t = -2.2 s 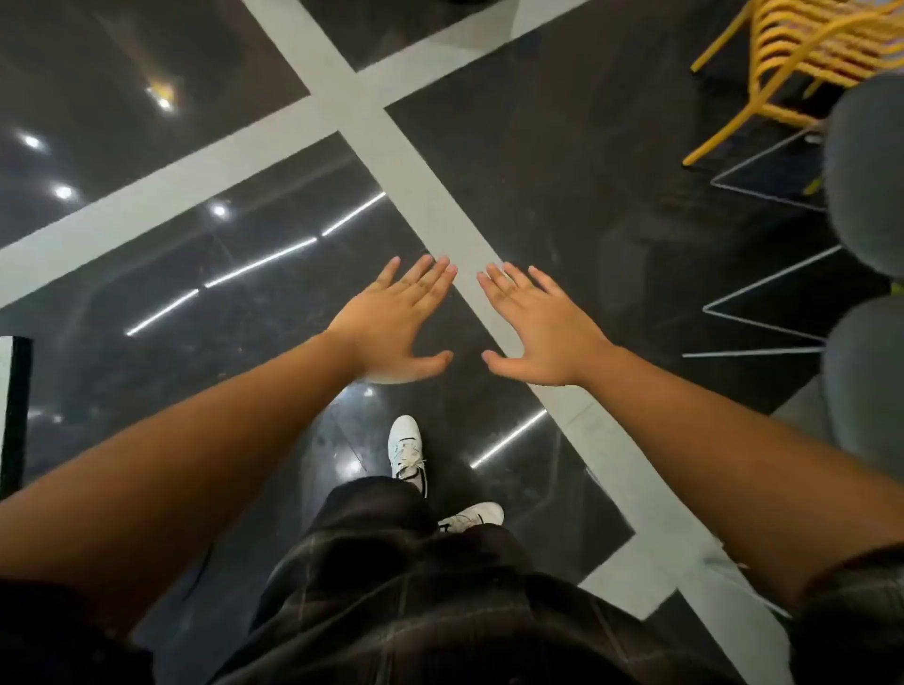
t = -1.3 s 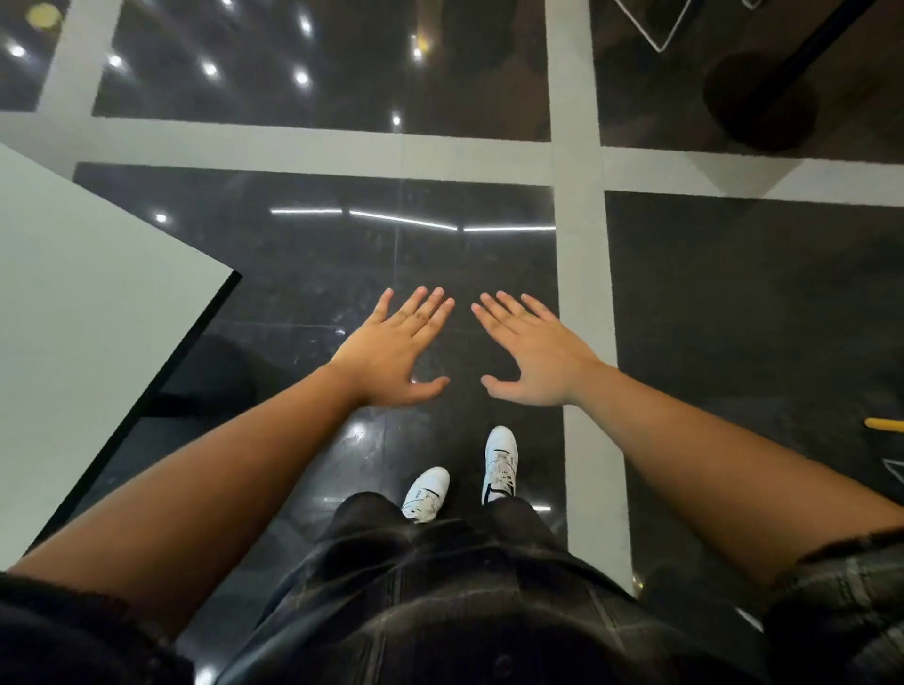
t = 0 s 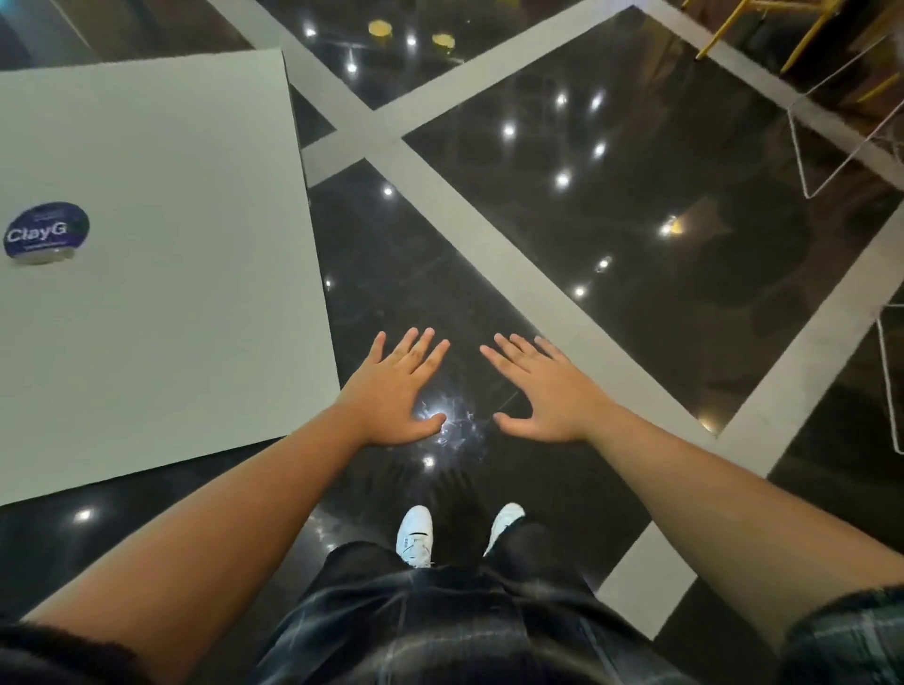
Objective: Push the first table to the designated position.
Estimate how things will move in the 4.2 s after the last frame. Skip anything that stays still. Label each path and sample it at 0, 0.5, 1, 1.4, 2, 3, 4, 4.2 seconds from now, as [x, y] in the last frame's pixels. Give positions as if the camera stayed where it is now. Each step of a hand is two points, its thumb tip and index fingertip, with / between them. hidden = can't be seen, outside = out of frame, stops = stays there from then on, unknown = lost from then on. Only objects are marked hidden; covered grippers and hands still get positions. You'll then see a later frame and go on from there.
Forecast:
white square table with purple sticker: [99, 247] [99, 247] [99, 247] [99, 247] [76, 211] [87, 225] [68, 248] [73, 252]
left hand: [447, 413]/[445, 339] [459, 322]/[418, 269] [411, 269]/[362, 231] [358, 254]/[295, 228] [336, 298]/[269, 268] [322, 309]/[262, 307] [308, 384]/[234, 357] [305, 388]/[232, 359]
right hand: [494, 413]/[487, 342] [491, 300]/[456, 251] [439, 245]/[395, 212] [376, 208]/[317, 181] [319, 170]/[257, 163] [294, 172]/[246, 181] [308, 222]/[244, 216] [311, 229]/[245, 220]

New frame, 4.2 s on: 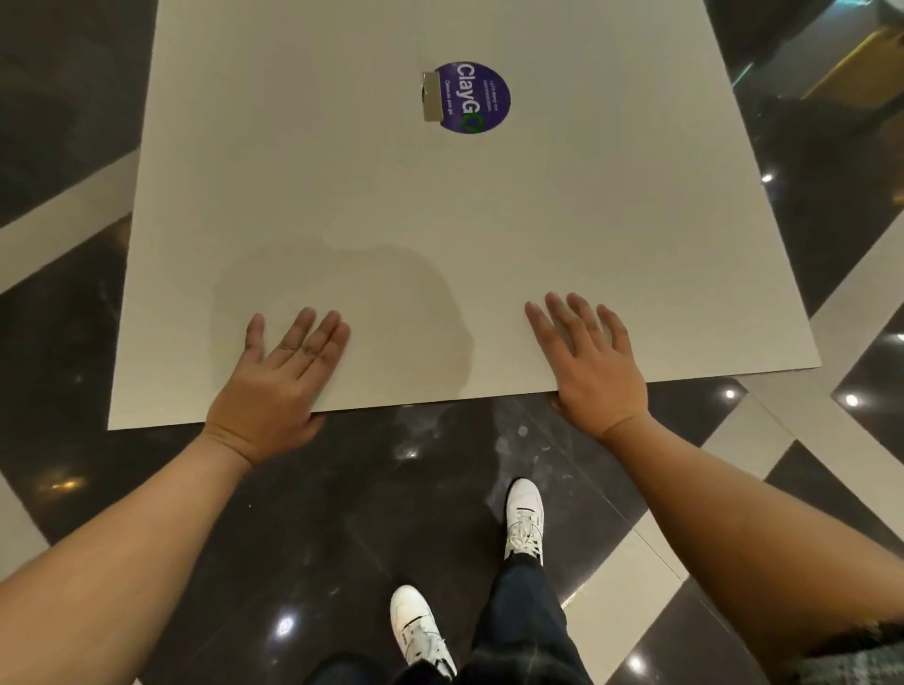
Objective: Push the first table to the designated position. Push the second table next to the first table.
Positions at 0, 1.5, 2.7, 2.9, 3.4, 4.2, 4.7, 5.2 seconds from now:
white square table with purple sticker: [463, 127] [457, 103] [454, 62] [451, 78] [450, 83] [481, 81] stops
left hand: [319, 406]/[332, 322] [311, 294]/[305, 241] [332, 286]/[330, 219] [318, 311]/[334, 217] [360, 281]/[339, 202] [220, 185]/[179, 109] outside outside
right hand: [556, 385]/[541, 303] [531, 300]/[556, 242] [555, 282]/[558, 207] [563, 303]/[559, 214] [561, 296]/[560, 215] [342, 173]/[317, 105] [68, 204]/[54, 137] outside

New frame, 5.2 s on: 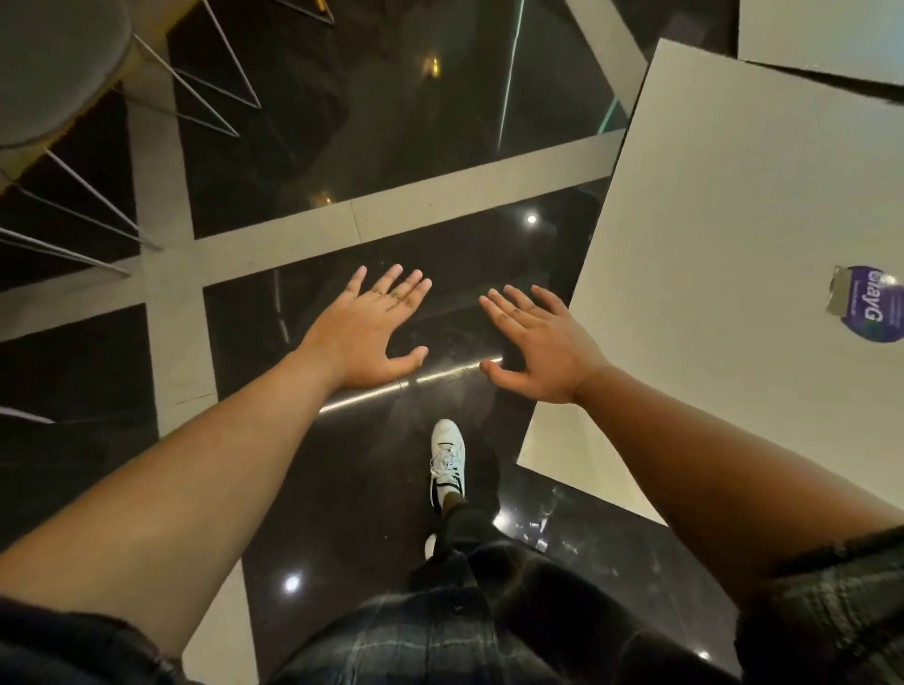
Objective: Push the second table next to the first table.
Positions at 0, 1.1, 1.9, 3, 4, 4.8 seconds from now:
left hand: [425, 345]/[424, 276] [410, 108]/[438, 60] outside outside outside outside
right hand: [482, 355]/[485, 296] [449, 131]/[473, 91] outside outside outside outside

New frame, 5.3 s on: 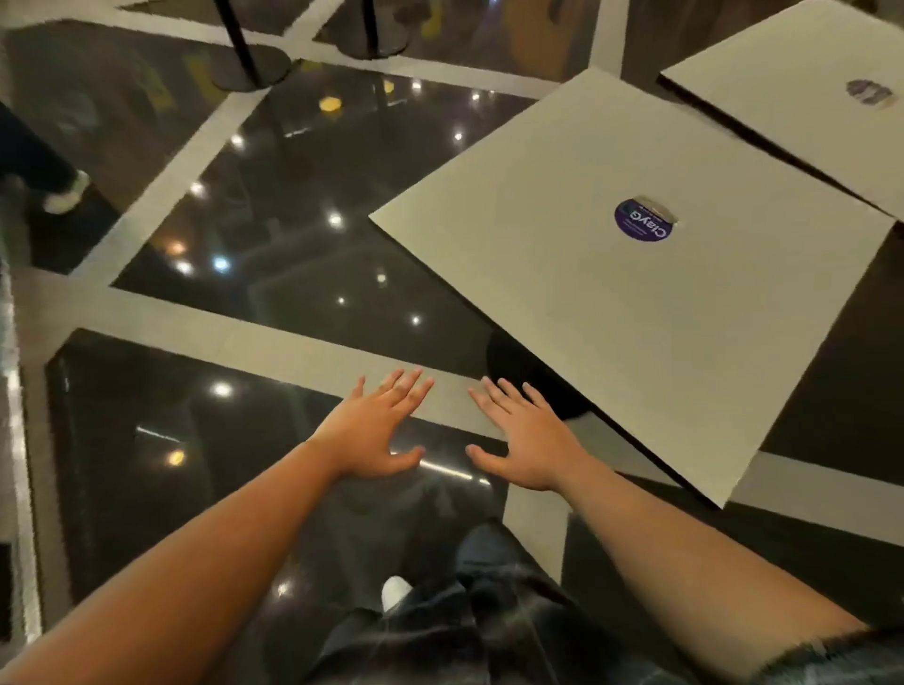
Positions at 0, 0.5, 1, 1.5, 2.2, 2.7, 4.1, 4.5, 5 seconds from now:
white square table with purple sticker: [643, 233] [643, 233] [643, 233] [633, 229] [624, 223] [629, 208] stops
left hand: [425, 449]/[430, 373] [462, 330]/[488, 273] [465, 309]/[508, 262] [456, 306]/[502, 266] [448, 267]/[492, 245] [449, 242]/[489, 224] [454, 254]/[497, 229] [454, 253]/[496, 230] [447, 257]/[495, 231]
right hand: [469, 443]/[473, 383] [516, 369]/[544, 327] [531, 368]/[571, 329] [556, 381]/[582, 319] [527, 349]/[562, 296] [509, 325]/[550, 284] [516, 331]/[558, 288] stops

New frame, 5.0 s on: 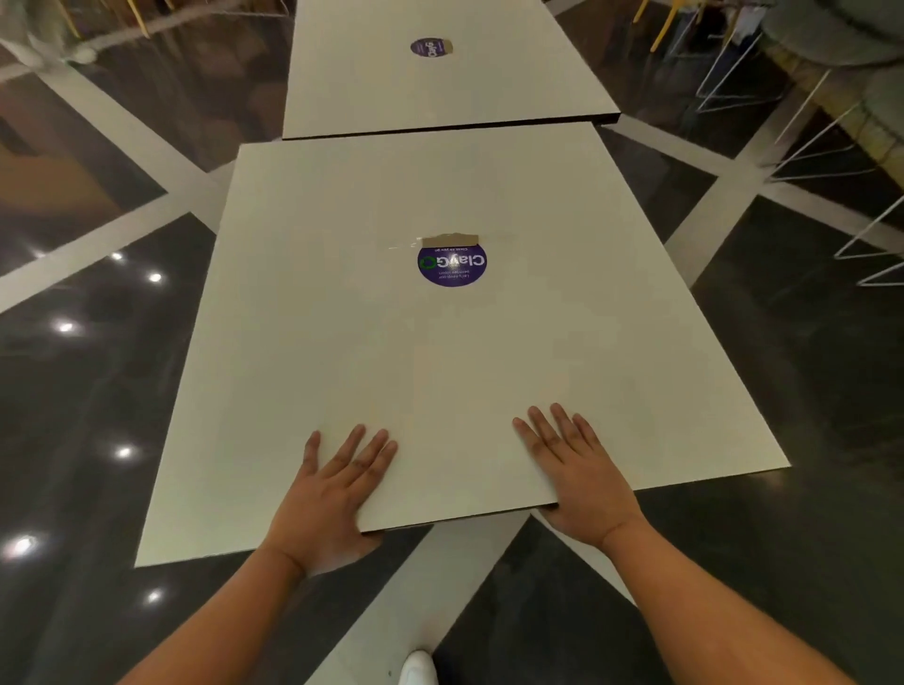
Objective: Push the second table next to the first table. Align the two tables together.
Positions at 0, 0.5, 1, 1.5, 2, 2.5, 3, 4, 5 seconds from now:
left hand: [382, 545]/[386, 449] [390, 515]/[378, 430] [401, 491]/[387, 407] [428, 556]/[399, 439] [378, 552]/[395, 446] [396, 551]/[407, 452] [428, 538]/[410, 434] [172, 541]/[182, 431] [135, 327]/[167, 263]
right hand: [538, 512]/[525, 419] [548, 527]/[548, 438] [583, 511]/[587, 420] [584, 521]/[558, 427] [596, 513]/[559, 428] [603, 495]/[570, 416] [596, 495]/[572, 413] [266, 512]/[272, 415] [187, 330]/[213, 275]

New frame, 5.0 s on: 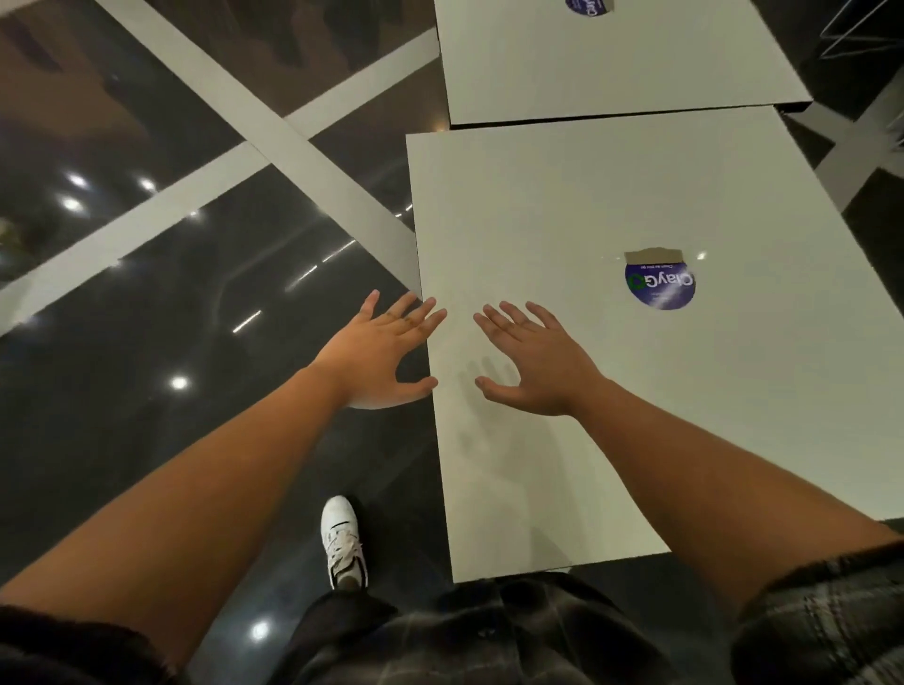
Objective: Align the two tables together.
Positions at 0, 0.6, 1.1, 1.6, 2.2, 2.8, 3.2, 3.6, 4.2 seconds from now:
white square table with purple sticker: [607, 49] [607, 49] [607, 49] [607, 49] [607, 49] [607, 49] [591, 15] stops
left hand: [439, 375]/[445, 305] [332, 272]/[363, 212] [354, 162]/[385, 116] [389, 109]/[425, 76] [408, 61]/[424, 42] [455, 32]/[449, 63] [472, 37]/[472, 64] [471, 46]/[469, 67] [467, 46]/[466, 66]
right hand: [477, 376]/[479, 314] [385, 290]/[414, 240] [405, 193]/[437, 162] [428, 153]/[468, 134] [409, 157]/[453, 153] [439, 240]/[453, 246] [437, 314]/[425, 345] [463, 285]/[455, 309] [453, 281]/[447, 320]

